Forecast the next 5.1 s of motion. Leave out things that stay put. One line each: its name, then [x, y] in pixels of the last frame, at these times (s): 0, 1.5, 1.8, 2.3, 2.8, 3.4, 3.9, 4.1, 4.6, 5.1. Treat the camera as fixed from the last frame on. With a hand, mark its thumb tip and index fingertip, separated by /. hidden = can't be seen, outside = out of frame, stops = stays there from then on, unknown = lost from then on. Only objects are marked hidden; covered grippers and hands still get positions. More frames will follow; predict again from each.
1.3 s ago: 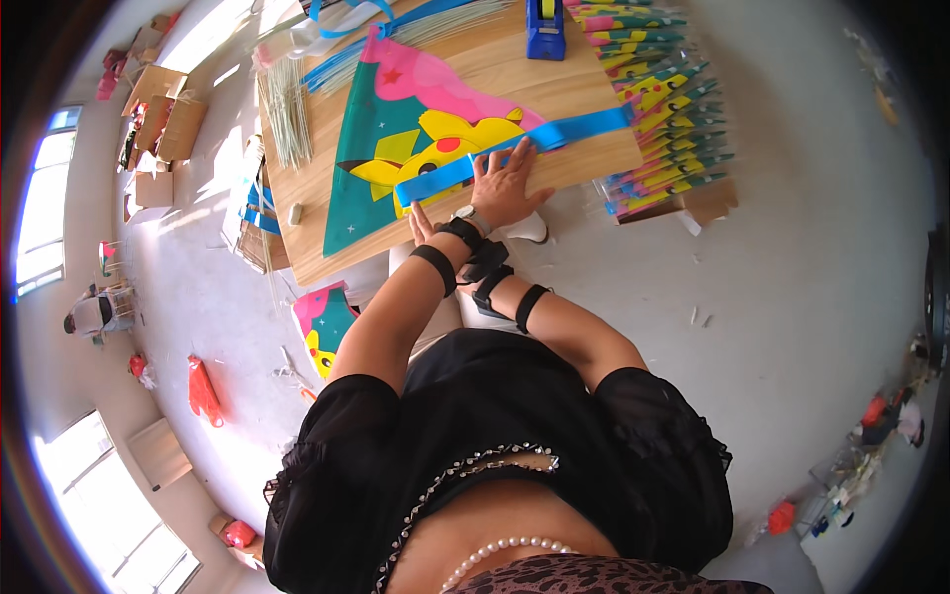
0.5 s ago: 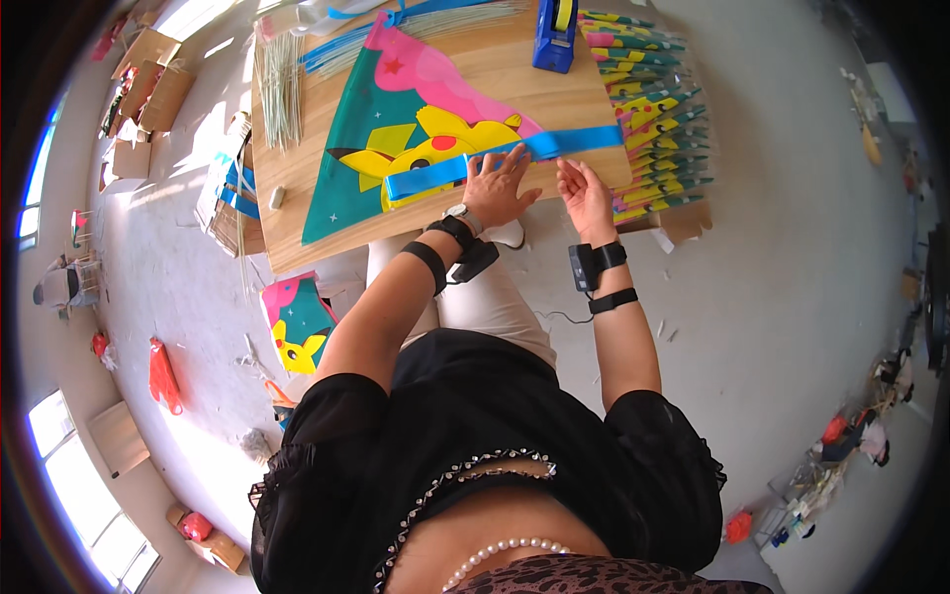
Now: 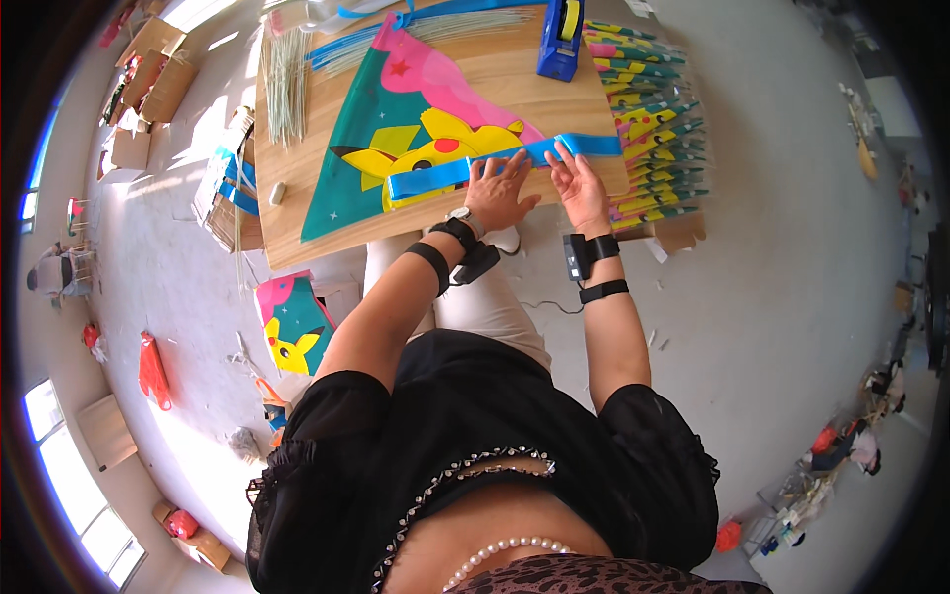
blue ribbon tail: [505, 160] [506, 163] [506, 162] [499, 161] [470, 166] stops
left hand: [536, 199]/[528, 159] [568, 174]/[568, 146] [563, 165]/[566, 145] [486, 123]/[489, 104] [386, 172]/[382, 165] [399, 181]/[389, 165] [481, 215]/[472, 171] [469, 218]/[456, 175] [457, 222]/[444, 181] [461, 223]/[447, 181]
right hand: [577, 153]/[561, 144] [521, 201]/[530, 188] [523, 206]/[531, 201] [520, 186]/[543, 150] [526, 184]/[548, 147] [531, 183]/[551, 147] [531, 184]/[552, 147] [532, 183]/[553, 147] [536, 178]/[554, 144] [569, 168]/[572, 149]

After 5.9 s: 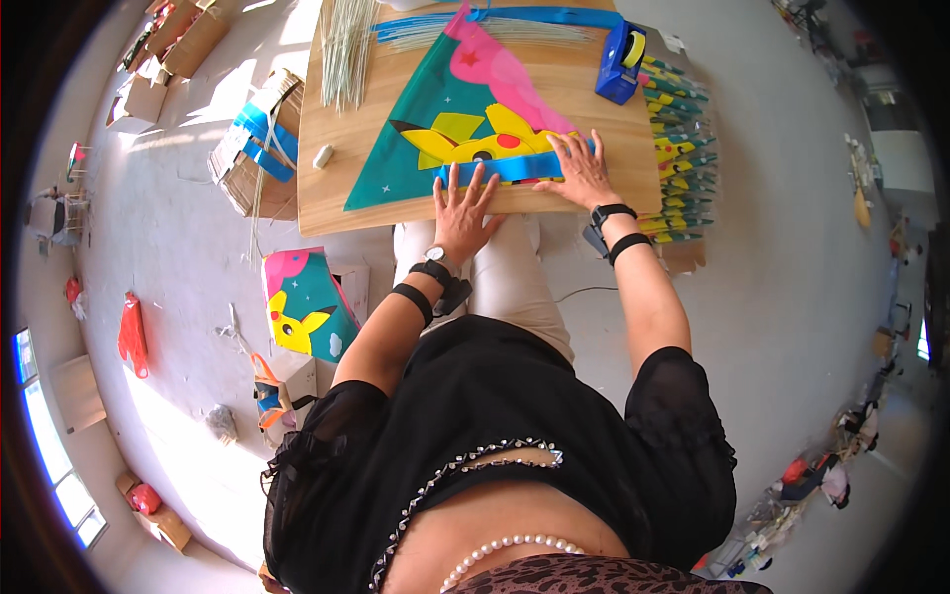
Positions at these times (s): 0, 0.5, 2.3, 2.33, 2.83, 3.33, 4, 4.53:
teal and pink Pikachu kite: [478, 125] [478, 125] [478, 122] [477, 122] [478, 123] [472, 114] [463, 115] [462, 112]
blue ribbon tail: [522, 168] [526, 169] [493, 171] [492, 170] [507, 167] hidden hidden hidden
right hand: [534, 183]/[551, 130] [573, 179]/[572, 147] [509, 182]/[500, 160] [511, 181]/[500, 159] [545, 169]/[531, 155] [549, 136]/[543, 133] [548, 138]/[547, 124] [545, 135]/[552, 125]

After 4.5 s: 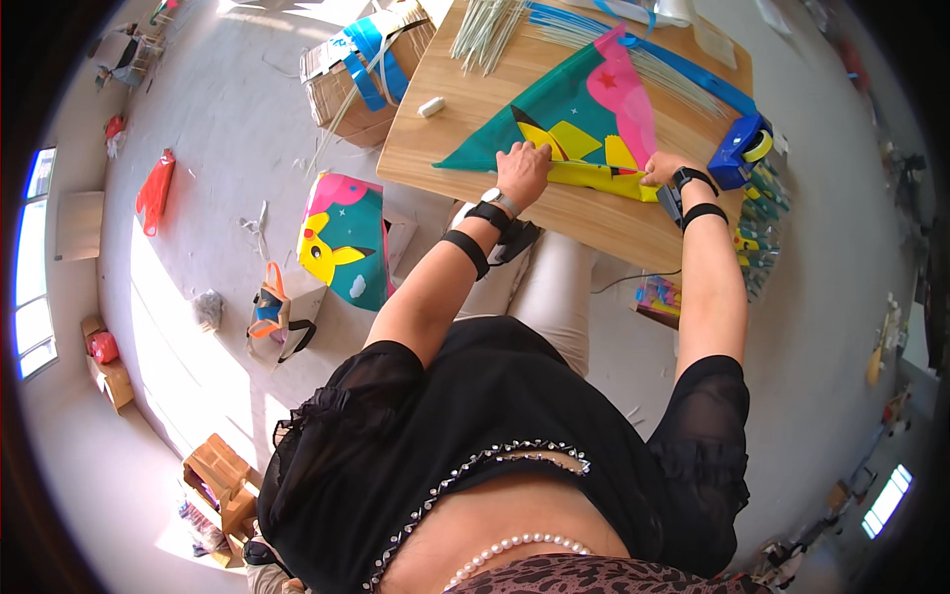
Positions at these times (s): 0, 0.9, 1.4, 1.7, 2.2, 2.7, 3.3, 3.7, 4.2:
left hand: [549, 165]/[544, 161] [544, 166]/[543, 150] [555, 200]/[560, 164] [555, 208]/[556, 164] unknown
right hand: [643, 183]/[652, 176] [642, 180]/[649, 171] [645, 184]/[654, 177] [638, 182]/[647, 174] [663, 167]/[667, 157] [593, 202]/[611, 169] unknown

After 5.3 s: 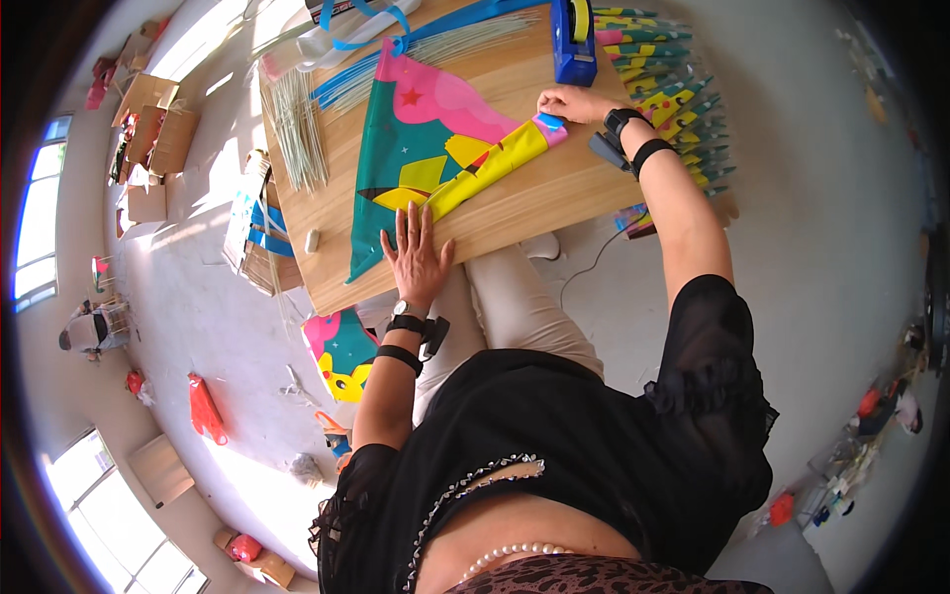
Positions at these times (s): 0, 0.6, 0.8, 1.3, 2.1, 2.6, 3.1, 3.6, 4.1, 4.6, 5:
long thin kite rod: hidden hidden hidden hidden hidden hidden hidden hidden [274, 243] [282, 234] [259, 261]
right hand: [540, 108]/[540, 109] [537, 114]/[543, 114] [537, 114]/[544, 114] [536, 108]/[545, 109] [534, 102]/[530, 88] [455, 232]/[440, 195] [454, 219]/[432, 195] [460, 218]/[439, 195] [464, 224]/[440, 198] [475, 229]/[452, 200] unknown

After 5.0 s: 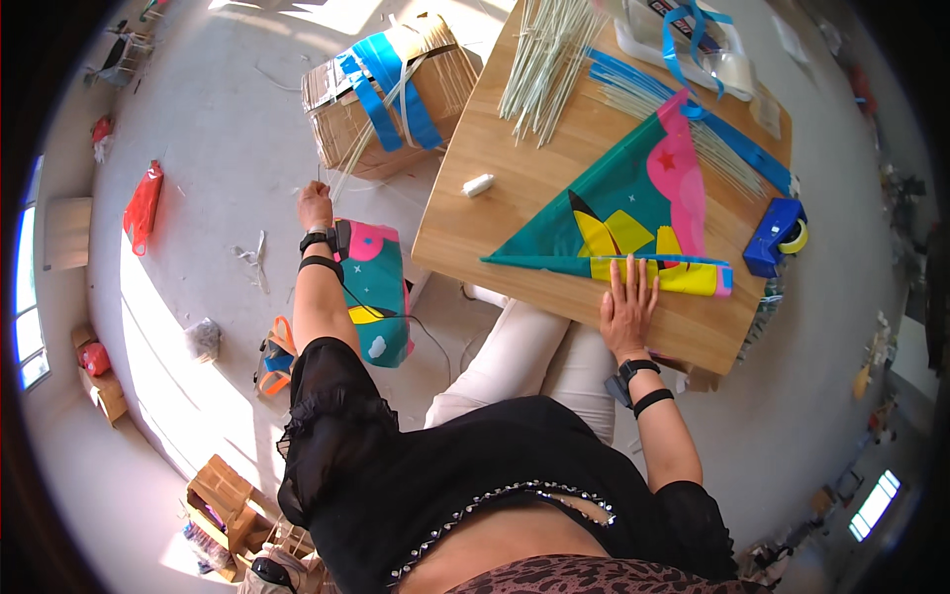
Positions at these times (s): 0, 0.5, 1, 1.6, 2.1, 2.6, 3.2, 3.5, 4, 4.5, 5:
long thin kite rod: [349, 116] [327, 202] [639, 272] [647, 255] [627, 252] stops
left hand: [326, 186]/[323, 187] [278, 349]/[278, 344] [499, 299]/[508, 293] [583, 253]/[592, 249] [570, 253]/[589, 246] [558, 255]/[576, 246] [558, 262]/[578, 250] [554, 262]/[575, 250] [549, 260]/[573, 251] [540, 268]/[566, 252] [532, 286]/[546, 257]

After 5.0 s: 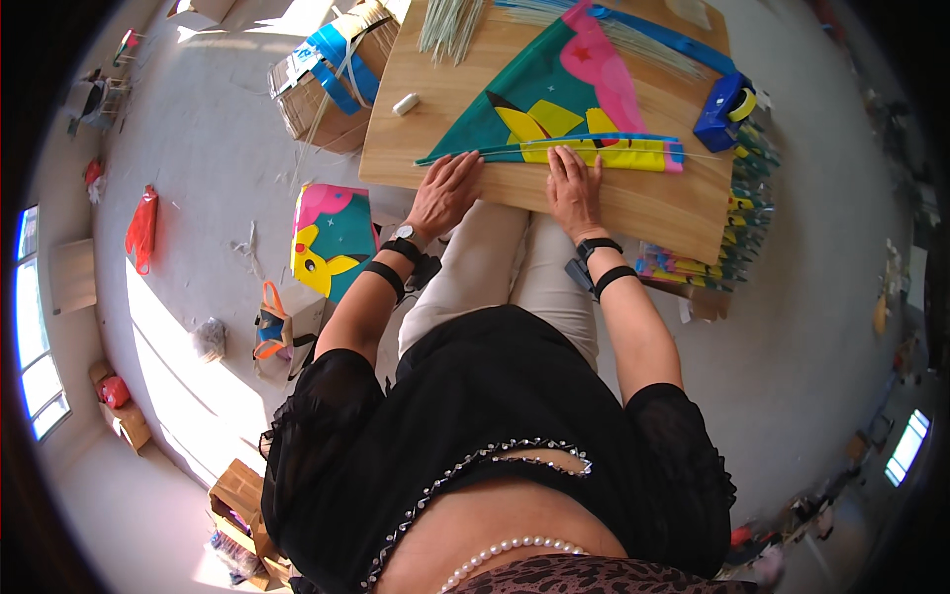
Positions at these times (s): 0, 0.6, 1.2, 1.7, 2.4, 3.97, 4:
long thin kite rod: [561, 147] [560, 147] [573, 148] [585, 149] [583, 148] [553, 151] [553, 150]
right hand: [549, 176]/[549, 149] [551, 178]/[552, 151] [676, 145]/[680, 133] [732, 131]/[729, 132] [729, 138]/[728, 138] [538, 145]/[532, 148] [531, 146]/[525, 150]

